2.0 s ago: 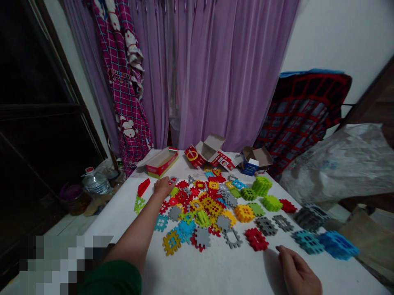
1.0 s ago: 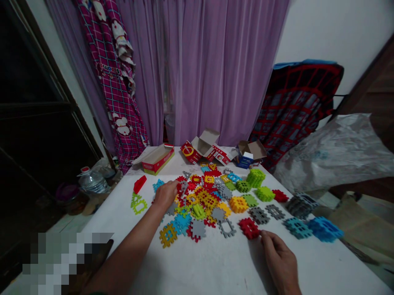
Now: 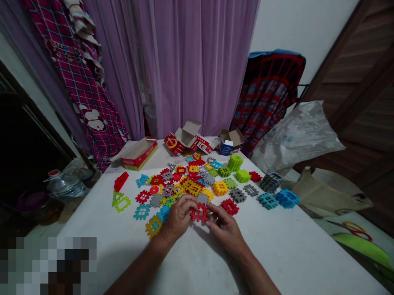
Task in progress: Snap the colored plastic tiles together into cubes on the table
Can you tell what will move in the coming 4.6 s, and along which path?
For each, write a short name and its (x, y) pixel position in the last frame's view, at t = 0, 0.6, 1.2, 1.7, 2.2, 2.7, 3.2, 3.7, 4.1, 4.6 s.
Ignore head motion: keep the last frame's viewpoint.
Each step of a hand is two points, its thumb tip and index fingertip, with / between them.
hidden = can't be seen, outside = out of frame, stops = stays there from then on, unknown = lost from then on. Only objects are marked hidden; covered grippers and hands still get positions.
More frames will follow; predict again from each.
red square tile: (199, 213) (205, 208) (206, 213) (202, 206) (204, 204) (210, 207) (231, 204) stops
left hand: (186, 215)/(197, 212) (196, 208)/(199, 202) (205, 214)/(202, 209) (201, 202)/(197, 205) (205, 209)/(201, 209) (206, 209)/(202, 211) (188, 196)/(186, 199) (188, 196)/(186, 199) (185, 194)/(184, 197) (157, 182)/(157, 184)
right hand: (205, 221)/(205, 207) (210, 219)/(212, 211) (215, 211)/(215, 207) (216, 213)/(215, 212) (210, 217)/(214, 205) (215, 217)/(219, 211) (234, 212)/(239, 210) (232, 214)/(237, 212) (232, 214)/(238, 211) (238, 212)/(239, 212)

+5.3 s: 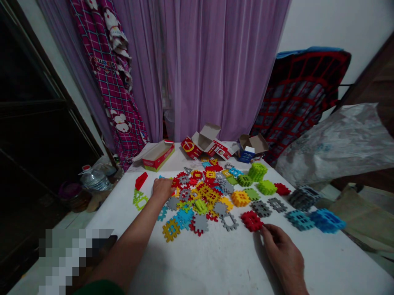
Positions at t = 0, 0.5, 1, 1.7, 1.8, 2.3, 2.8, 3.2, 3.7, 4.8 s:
red square tile: hidden (188, 185) (212, 204) (225, 213) (226, 213) (260, 214) (252, 217) stops
left hand: (174, 187)/(172, 187) (189, 188)/(186, 184) (211, 203)/(207, 205) (224, 213)/(220, 216) (225, 213)/(221, 217) (213, 202)/(210, 205) (195, 191)/(193, 191) (193, 190)/(191, 190) (183, 186)/(181, 186) (171, 178)/(172, 177)
right hand: (263, 227)/(262, 228) (259, 227)/(259, 225) (247, 227)/(244, 224) (229, 227)/(233, 218) (229, 227)/(233, 218) (260, 223)/(265, 223) (254, 226)/(261, 225) (254, 227)/(261, 226) (260, 224)/(264, 227) (265, 225)/(262, 226)

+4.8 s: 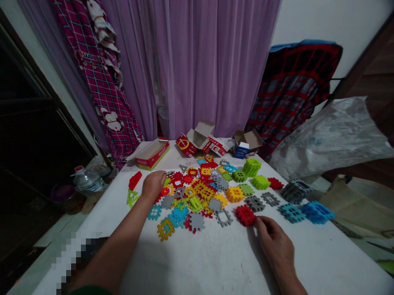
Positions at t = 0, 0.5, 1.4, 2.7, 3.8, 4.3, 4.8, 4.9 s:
stack of red tiles: (245, 216) (245, 216) (246, 213) (255, 218) (278, 218) (277, 218) hidden hidden
left hand: (166, 177)/(167, 176) (165, 189)/(165, 182) (169, 192)/(169, 183) (165, 191)/(166, 183) stops
right hand: (258, 219)/(256, 221) (259, 219)/(258, 220) (244, 217)/(248, 212) (252, 224)/(266, 216) (273, 224)/(290, 219) (274, 220)/(287, 214) (251, 204)/(260, 195) (251, 205)/(260, 196)

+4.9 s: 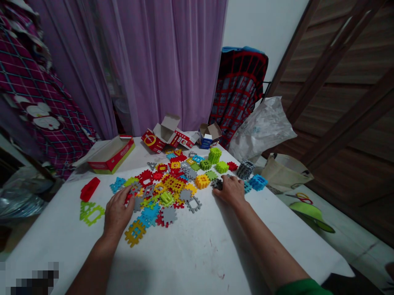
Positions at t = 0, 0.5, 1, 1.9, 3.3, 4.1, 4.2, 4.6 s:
stack of grey lattice tiles: (217, 184) (213, 190) (208, 196) stops
left hand: (132, 195)/(132, 186) (132, 195)/(132, 186) (132, 196)/(133, 186) (132, 196)/(133, 186) (133, 195)/(134, 184) (200, 197)/(201, 192) stops
right hand: (215, 189)/(222, 179) (211, 195)/(218, 186) (215, 203)/(216, 197) (217, 210)/(213, 208) (208, 204)/(216, 197) (220, 211)/(214, 208) stops

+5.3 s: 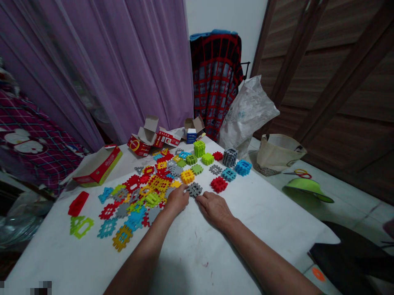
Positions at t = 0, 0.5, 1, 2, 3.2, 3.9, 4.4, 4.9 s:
left hand: (188, 192)/(188, 187) (186, 193)/(186, 187) (194, 203)/(189, 195) (194, 204)/(193, 194) (184, 208)/(184, 202) stops
right hand: (199, 202)/(197, 201) (202, 201)/(200, 201) (207, 197)/(204, 194) (205, 197)/(203, 193) (221, 192)/(228, 184) (220, 191)/(226, 184) (230, 196)/(230, 189) (229, 194)/(227, 187)

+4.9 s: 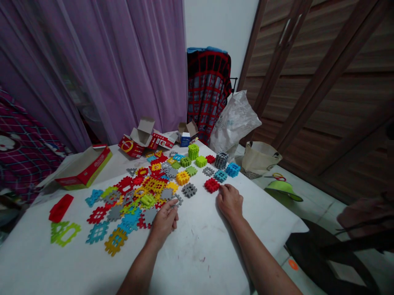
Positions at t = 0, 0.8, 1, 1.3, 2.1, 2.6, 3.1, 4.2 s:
right hand: (222, 193)/(219, 187) (217, 199)/(214, 195) (210, 199)/(207, 197) (210, 196)/(209, 195) (219, 192)/(221, 185) (213, 191)/(220, 182) stops

